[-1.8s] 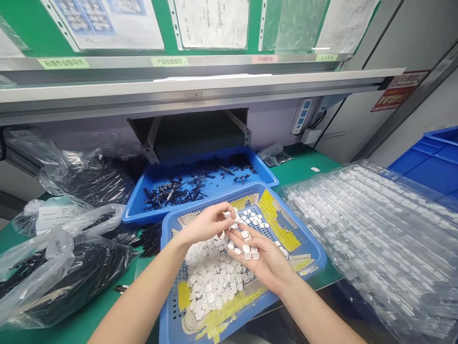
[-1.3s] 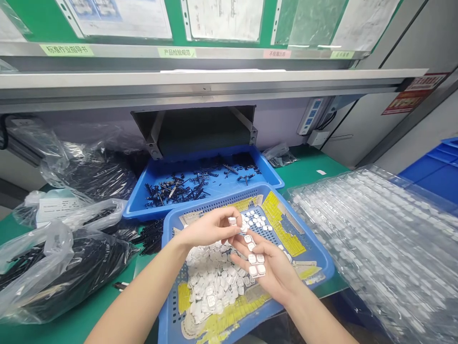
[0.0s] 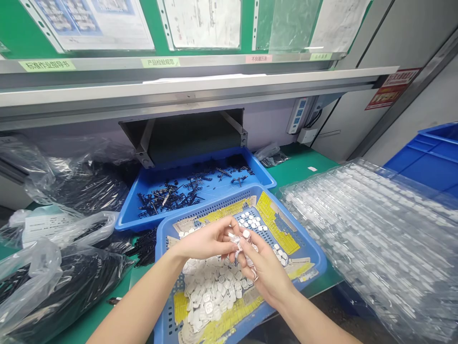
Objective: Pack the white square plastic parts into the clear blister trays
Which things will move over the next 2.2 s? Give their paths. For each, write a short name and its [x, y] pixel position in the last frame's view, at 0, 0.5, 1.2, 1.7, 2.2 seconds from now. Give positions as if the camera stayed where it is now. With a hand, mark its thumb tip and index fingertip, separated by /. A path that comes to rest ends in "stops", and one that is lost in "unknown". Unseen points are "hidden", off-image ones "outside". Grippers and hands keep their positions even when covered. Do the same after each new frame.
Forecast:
handful of white square plastic parts: [242, 250] [271, 248] [261, 248] [259, 258] [267, 248]
left hand: [241, 245]/[238, 238] [227, 236]/[231, 239] [241, 226]/[239, 230] [271, 246]/[269, 238] [221, 250]/[225, 246]
right hand: [241, 238]/[236, 230] [269, 230]/[272, 234] [255, 230]/[252, 228] [256, 227]/[255, 231] [260, 228]/[262, 234]

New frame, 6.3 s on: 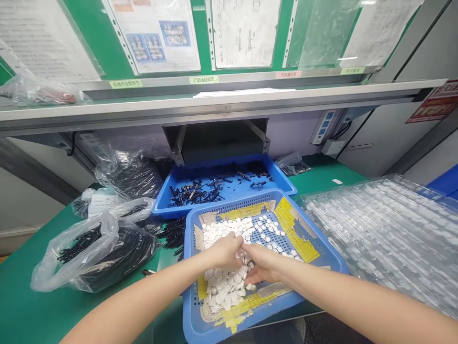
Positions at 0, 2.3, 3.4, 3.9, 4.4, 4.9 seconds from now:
handful of white square plastic parts: [243, 262] [270, 230] [272, 238] [272, 237] [279, 236] [279, 238]
right hand: [237, 239]/[237, 246] [278, 216]/[266, 206] [276, 222]/[264, 214] [275, 223]/[265, 216] [282, 223]/[272, 213] [275, 222]/[276, 219]

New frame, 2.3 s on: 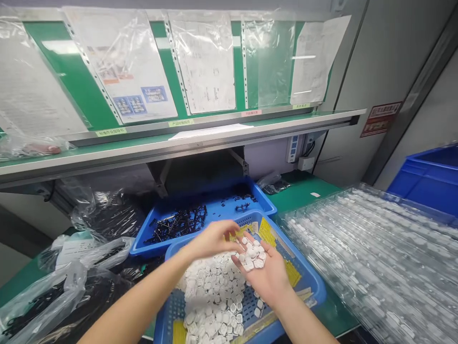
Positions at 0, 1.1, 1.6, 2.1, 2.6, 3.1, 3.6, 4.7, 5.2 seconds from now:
handful of white square plastic parts: [252, 255] [254, 264] [254, 262] [261, 261] [262, 262] [250, 265] [255, 264] [259, 266] [265, 260]
right hand: [257, 239]/[246, 230] [256, 246]/[245, 238] [256, 247]/[247, 241] [262, 245]/[254, 236] [256, 246]/[257, 242] [246, 246]/[241, 245] [252, 245]/[252, 247] [255, 246]/[253, 244] [262, 245]/[263, 246]

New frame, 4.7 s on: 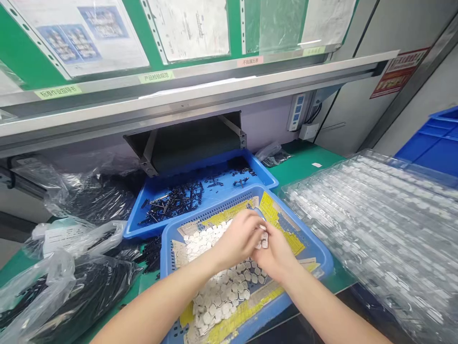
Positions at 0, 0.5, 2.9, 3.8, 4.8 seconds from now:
handful of white square plastic parts: hidden hidden hidden [230, 273] [246, 242]
left hand: [258, 227]/[264, 223] [224, 262]/[231, 259] [218, 263]/[235, 241] [226, 285]/[227, 255] [247, 260]/[243, 230]
right hand: [257, 221]/[255, 219] [265, 220]/[266, 221] [368, 176]/[365, 176] [221, 256]/[227, 250] [253, 228]/[241, 226]

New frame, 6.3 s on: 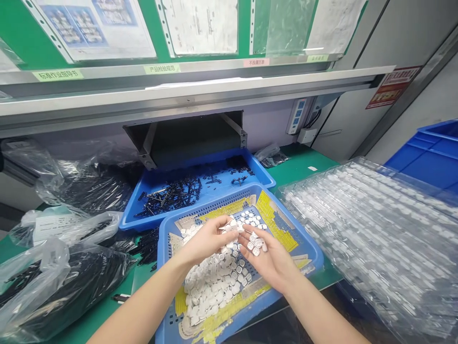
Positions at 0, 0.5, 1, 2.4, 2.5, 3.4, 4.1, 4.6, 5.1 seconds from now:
left hand: [239, 231]/[236, 235] [249, 243]/[247, 249] [244, 238]/[238, 250] [251, 235]/[253, 230] [249, 230]/[250, 228] [249, 217]/[247, 224] [240, 238]/[241, 223] [239, 227]/[238, 231] [239, 235]/[245, 238]
right hand: [251, 228]/[246, 225] [246, 229]/[246, 229] [250, 229]/[247, 225] [257, 223]/[248, 221] [256, 224]/[248, 220] [249, 223]/[240, 227] [254, 224]/[239, 225] stops

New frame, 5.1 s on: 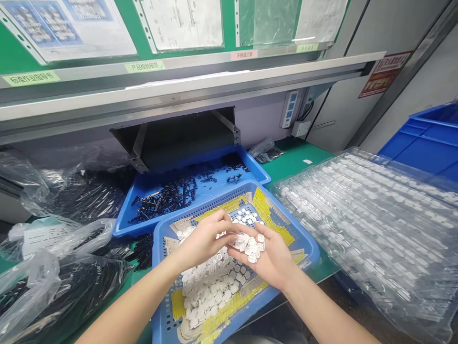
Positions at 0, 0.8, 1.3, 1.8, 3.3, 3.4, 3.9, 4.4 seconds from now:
handful of white square plastic parts: [250, 246] [252, 245] [251, 245] [252, 243] [258, 249] stops
left hand: [235, 235]/[242, 237] [245, 249]/[255, 233] [248, 255]/[256, 232] [255, 254]/[256, 231] [239, 231]/[243, 230] stops
right hand: [253, 222]/[233, 223] [255, 220]/[234, 219] [255, 220]/[236, 219] [256, 219]/[241, 219] [257, 236]/[238, 218] [258, 236]/[239, 218] [257, 235]/[238, 218] [252, 234]/[237, 218]

